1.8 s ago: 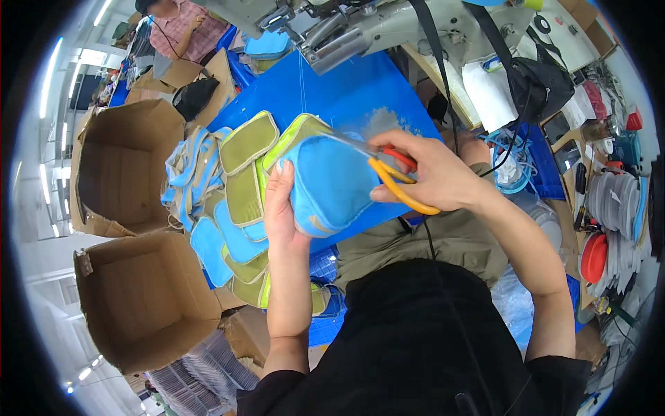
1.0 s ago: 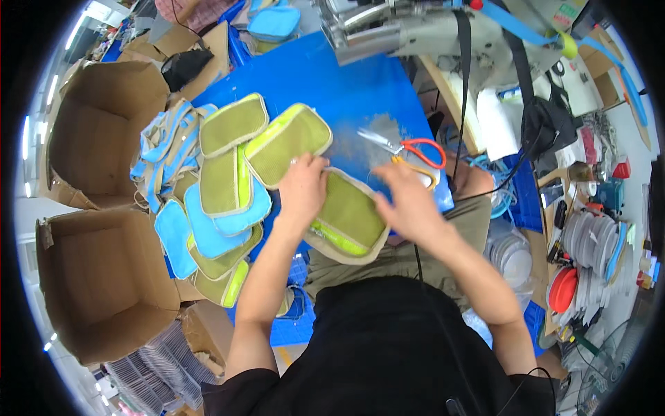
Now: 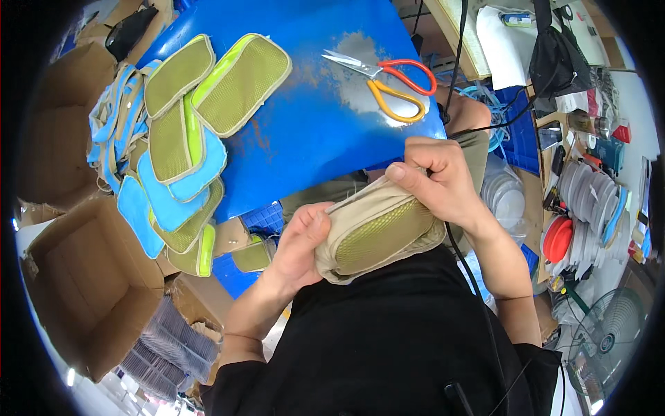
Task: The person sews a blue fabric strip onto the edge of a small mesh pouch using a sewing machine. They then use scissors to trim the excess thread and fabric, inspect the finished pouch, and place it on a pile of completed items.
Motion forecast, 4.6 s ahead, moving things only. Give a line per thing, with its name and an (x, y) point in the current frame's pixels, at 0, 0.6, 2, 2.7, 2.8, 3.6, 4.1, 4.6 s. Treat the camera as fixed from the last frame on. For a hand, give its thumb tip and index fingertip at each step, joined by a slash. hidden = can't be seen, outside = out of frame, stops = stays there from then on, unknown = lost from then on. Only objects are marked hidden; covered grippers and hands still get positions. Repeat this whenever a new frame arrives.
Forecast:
blue pouch with green mesh side: (379, 229) (377, 221) (366, 181) (315, 163) (324, 176) (246, 145) (160, 60) (168, 49)
left hand: (318, 211)/(357, 209) (309, 204)/(322, 222) (359, 176)/(353, 160) (212, 128)/(203, 147) (218, 143)/(204, 167) (173, 173)/(213, 126) (132, 121)/(149, 83) (116, 90)/(172, 36)
right hand: (385, 174)/(420, 180) (379, 170)/(403, 182) (371, 141)/(402, 158) (400, 172)/(413, 164) (404, 177)/(419, 172) (366, 65)/(382, 36) (269, 35)/(282, 25) (238, 20)/(241, 33)

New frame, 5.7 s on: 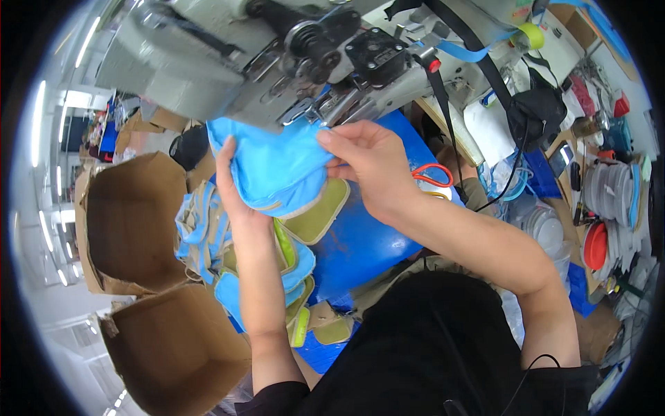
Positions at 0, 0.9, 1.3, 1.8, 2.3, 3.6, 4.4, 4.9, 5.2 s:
blue pouch with green mesh side: (279, 164) (265, 156) (265, 156) (267, 151) (262, 147) (251, 152) (259, 163) (281, 182) (288, 229)
left hand: (227, 146)/(248, 129) (306, 191)/(296, 166) (309, 191)/(297, 169) (312, 194)/(306, 173) (307, 188)/(299, 166) (326, 180)/(309, 155) (351, 171)/(342, 165) (343, 198)/(336, 182) (342, 245)/(334, 230)

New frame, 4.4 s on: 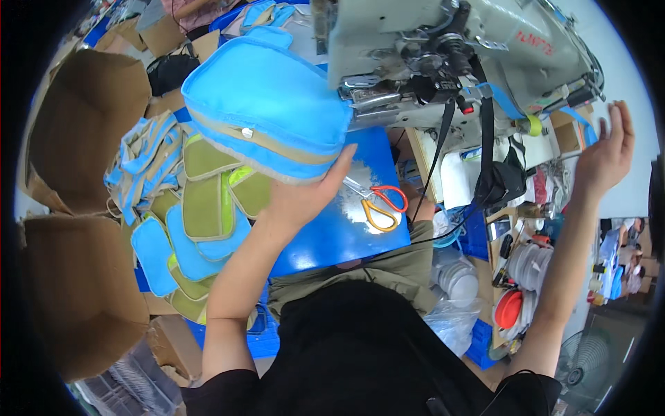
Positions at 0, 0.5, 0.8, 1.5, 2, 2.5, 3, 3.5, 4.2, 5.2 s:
blue pouch with green mesh side: (267, 109) (272, 141) (250, 191) (276, 202) (263, 203) (272, 216) (301, 213) (314, 239) (332, 291) (269, 72)
scissors with red and yellow handles: (376, 201) (376, 201) (376, 201) (370, 221) (358, 224) (372, 222) (369, 210) stops
left hand: (351, 159)/(345, 149) (322, 181)/(324, 164) (296, 228)/(295, 210) (248, 205)/(263, 187) (228, 206)/(246, 188) (216, 208)/(228, 197) (318, 266)/(313, 236) (297, 229)/(307, 210) (314, 276)/(338, 277) (348, 142)/(330, 107)
right hand: (618, 114)/(618, 102) (604, 71)/(594, 69) (593, 120)/(592, 115) (370, 246)/(369, 209) (352, 244)/(355, 211) (373, 237)/(378, 211) (353, 221)/(351, 199) (354, 241)/(350, 222) (346, 271)/(367, 279) (377, 232)/(381, 202)

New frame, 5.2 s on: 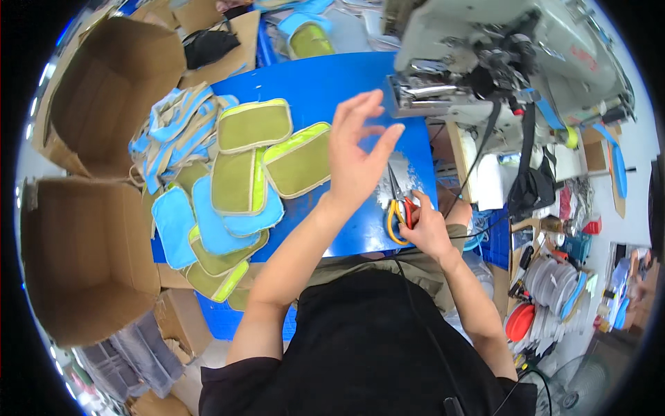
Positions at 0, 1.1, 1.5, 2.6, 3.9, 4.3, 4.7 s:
scissors with red and yellow handles: (398, 206) (526, 176) (512, 177) (519, 176) (498, 199) (497, 204) (499, 212)
left hand: (395, 130)/(381, 93) (412, 104)/(376, 66) (419, 102)/(383, 71) (417, 104)/(379, 70) (417, 108)/(371, 72) stops
right hand: (407, 225)/(413, 196) (540, 187)/(513, 148) (519, 179)/(498, 145) (526, 178)/(510, 157) (473, 212)/(508, 165) (475, 217)/(506, 166) (481, 226)/(497, 172)

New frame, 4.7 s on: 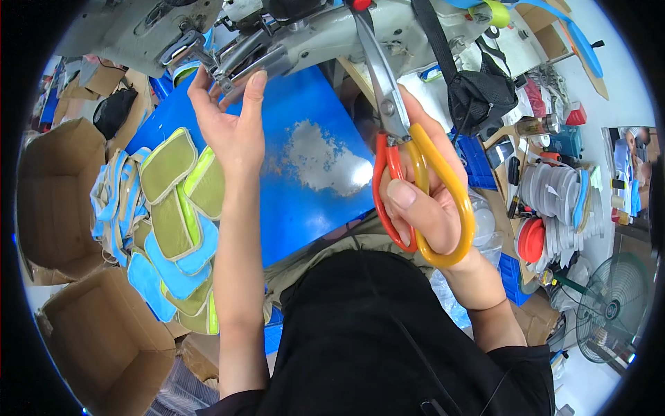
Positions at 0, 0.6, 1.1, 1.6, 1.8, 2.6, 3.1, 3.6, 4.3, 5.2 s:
scissors with red and yellow handles: (405, 154) (399, 151) (392, 151) (389, 151) (388, 151) (389, 154) (388, 154) (384, 123) (372, 104) (387, 148)
right hand: (380, 187)/(387, 97) (382, 185)/(381, 105) (381, 182)/(378, 103) (378, 182)/(376, 106) (379, 182)/(376, 105) (378, 185)/(375, 108) (376, 186)/(374, 108) (370, 145)/(364, 75) (366, 121)/(349, 67) (376, 176)/(377, 99)

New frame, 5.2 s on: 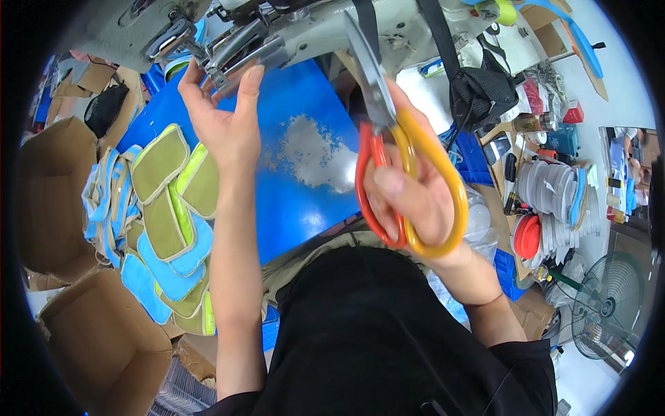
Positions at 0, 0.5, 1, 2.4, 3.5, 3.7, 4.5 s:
scissors with red and yellow handles: (393, 146) (426, 137) (392, 167) (375, 175) (371, 175) (371, 175) (341, 177)
left hand: (260, 68)/(202, 61) (261, 66)/(204, 58) (262, 66)/(203, 58) (264, 65)/(204, 56) (263, 65)/(203, 57) (262, 66)/(205, 57) (248, 77)/(202, 67)
right hand: (381, 177)/(381, 94) (417, 171)/(407, 79) (385, 203)/(370, 117) (366, 208)/(350, 126) (359, 211)/(344, 129) (359, 211)/(344, 129) (333, 209)/(312, 126)

